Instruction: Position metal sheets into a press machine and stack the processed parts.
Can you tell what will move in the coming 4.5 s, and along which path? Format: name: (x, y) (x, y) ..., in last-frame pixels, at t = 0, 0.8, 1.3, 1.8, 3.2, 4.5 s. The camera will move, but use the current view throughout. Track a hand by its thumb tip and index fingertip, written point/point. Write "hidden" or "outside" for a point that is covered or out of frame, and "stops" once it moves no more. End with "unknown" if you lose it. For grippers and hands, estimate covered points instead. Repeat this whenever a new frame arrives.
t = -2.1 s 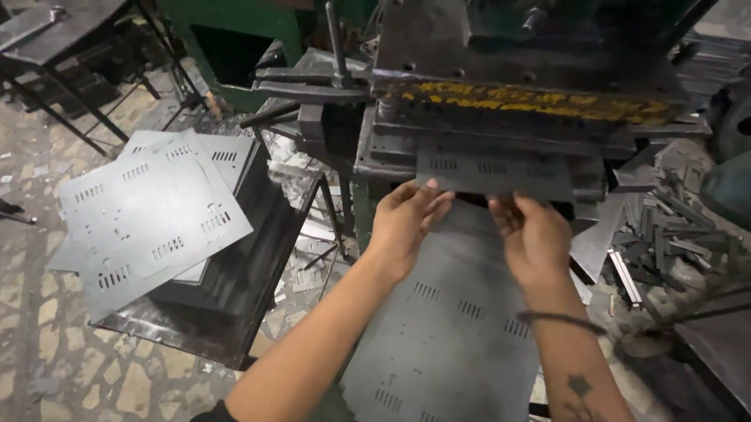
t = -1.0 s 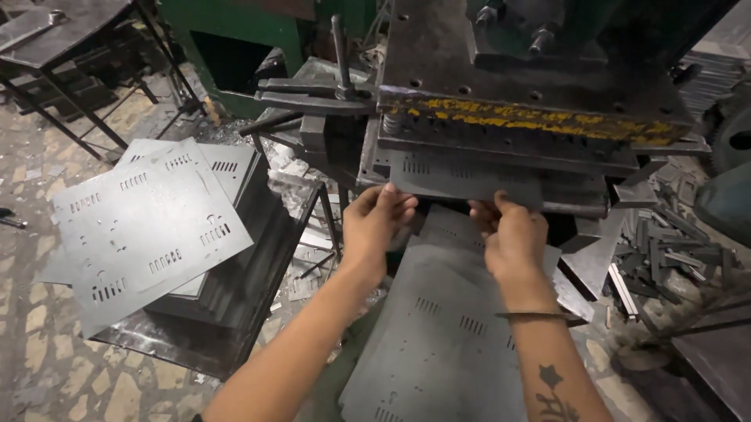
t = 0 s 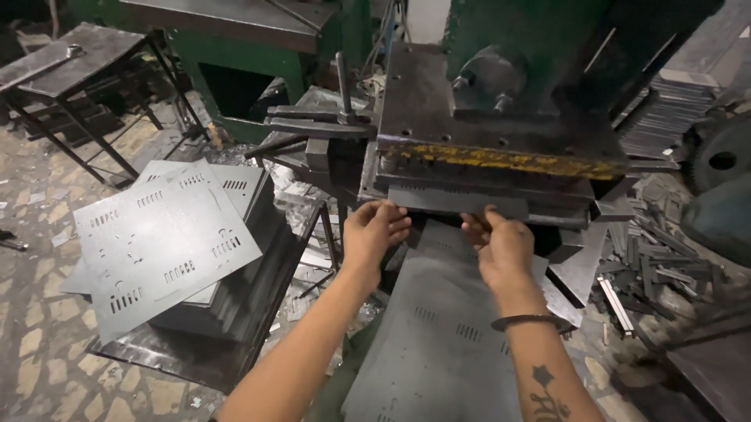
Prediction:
slotted gray metal sheet: (458, 199) (449, 297) (443, 368) stops
slotted gray metal sheet: (164, 244) (164, 244) (156, 238) (192, 239) (503, 206) (456, 203)
left hand: (389, 202)/(394, 203) (345, 411)/(337, 406) (141, 275)/(100, 268) (104, 306)/(130, 296) (430, 213)/(439, 215) (388, 207)/(394, 209)

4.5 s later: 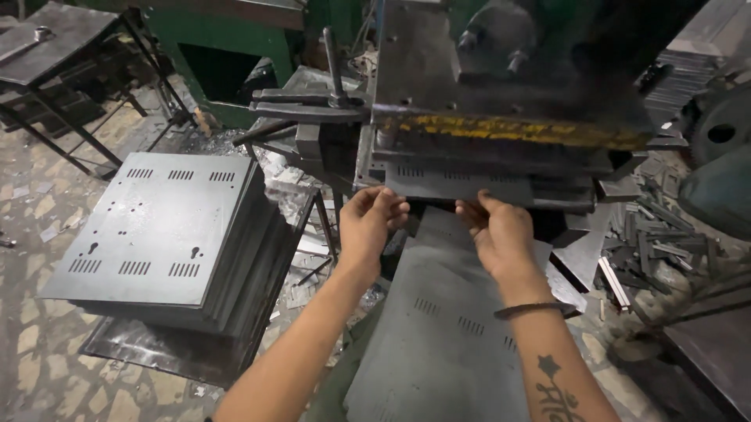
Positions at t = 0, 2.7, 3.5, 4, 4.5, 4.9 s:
slotted gray metal sheet: (458, 183) (441, 361) stops
slotted gray metal sheet: (158, 223) (158, 223) (60, 301) (413, 233) (493, 183) (486, 180)
left hand: (385, 190)/(392, 192) outside/(64, 334) outside (319, 284)/(336, 273) (424, 194)/(430, 198) (416, 193)/(425, 195)

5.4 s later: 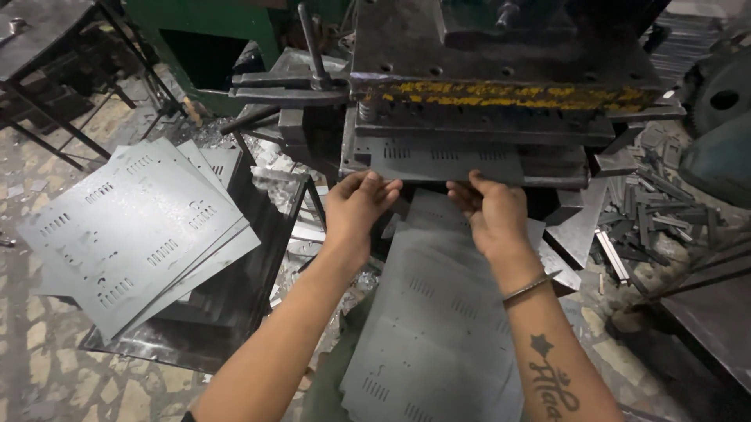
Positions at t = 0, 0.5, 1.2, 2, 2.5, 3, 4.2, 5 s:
slotted gray metal sheet: (446, 161) (448, 158) (447, 162) (445, 344) stops
slotted gray metal sheet: (131, 229) (131, 229) (131, 229) (131, 229) (103, 245) (107, 212) (469, 191) (488, 165)
left hand: (368, 172)/(378, 174) (371, 171)/(379, 172) (374, 163)/(373, 163) (353, 372)/(338, 368) (63, 291)/(11, 308) outside/(9, 276) (414, 206)/(415, 200) (418, 182)/(421, 181)

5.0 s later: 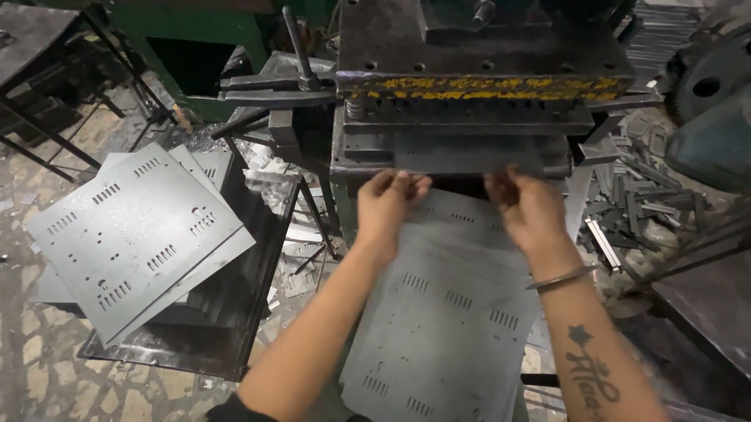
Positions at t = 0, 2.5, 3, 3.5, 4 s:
slotted gray metal sheet: (469, 156) (422, 341) stops
slotted gray metal sheet: (135, 234) (227, 245) (451, 179) (457, 155) (483, 158)
left hand: (402, 174)/(406, 174) (139, 271)/(160, 263) (389, 185)/(387, 190) (391, 171)/(398, 174) (418, 175)/(427, 173)
right hand: (513, 165)/(510, 168) (403, 389)/(388, 378) (477, 197)/(470, 203) (506, 164)/(499, 171) (539, 170)/(534, 172)

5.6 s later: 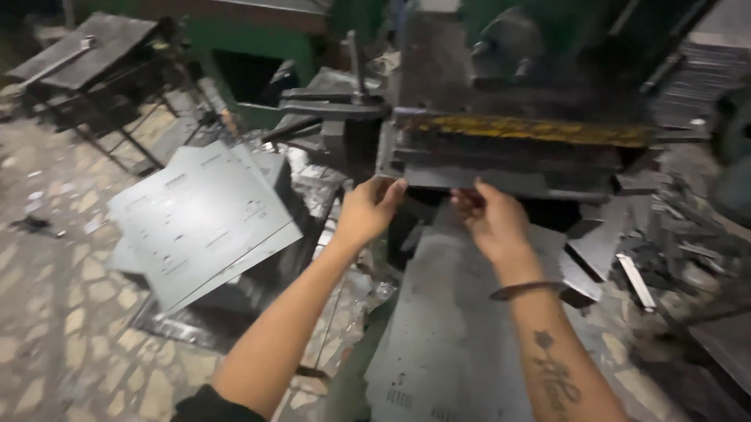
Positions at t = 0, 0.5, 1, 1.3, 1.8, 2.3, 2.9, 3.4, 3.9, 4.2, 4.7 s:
slotted gray metal sheet: (475, 179) (467, 247) (456, 338) (456, 338) (456, 338) (456, 338) (456, 338) (456, 338) hidden hidden hidden
slotted gray metal sheet: (199, 220) (135, 246) (335, 239) (487, 213) (512, 173) (473, 168) (474, 170) (481, 246) (465, 350) stops
slotted gray metal sheet: (285, 234) (285, 234) (285, 234) (285, 234) (285, 234) (285, 234) (285, 234) (202, 220) (221, 214) (419, 215) (514, 172)
left hand: (403, 183)/(400, 189) (86, 277)/(61, 292) (257, 239)/(266, 239) (413, 206)/(426, 207) (448, 183)/(455, 186) (406, 181)/(414, 182) (412, 178)/(418, 180) (179, 256)/(148, 240) (139, 277)/(153, 278) (348, 246)/(358, 247) (454, 179)/(454, 185)

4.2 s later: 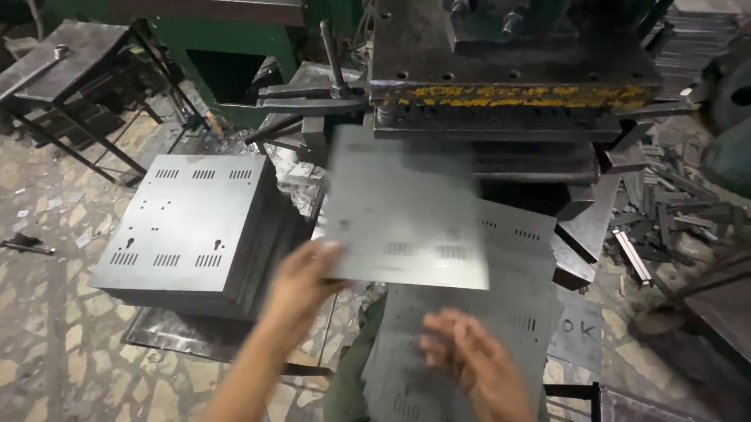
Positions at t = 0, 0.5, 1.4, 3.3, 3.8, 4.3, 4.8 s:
slotted gray metal sheet: (405, 209) (504, 155) (460, 158) (451, 340) stops
slotted gray metal sheet: (184, 219) (184, 219) (184, 219) (160, 233) (218, 263) (498, 186) (487, 157)
left hand: (333, 247)/(344, 246) (439, 169)/(441, 175) (395, 169)/(401, 174) (92, 318)/(104, 318) (155, 361)/(167, 349) (427, 211)/(429, 209) (415, 169)/(427, 174)
right hand: (462, 328)/(440, 313) (512, 161)/(510, 169) (472, 168)/(473, 171) unknown

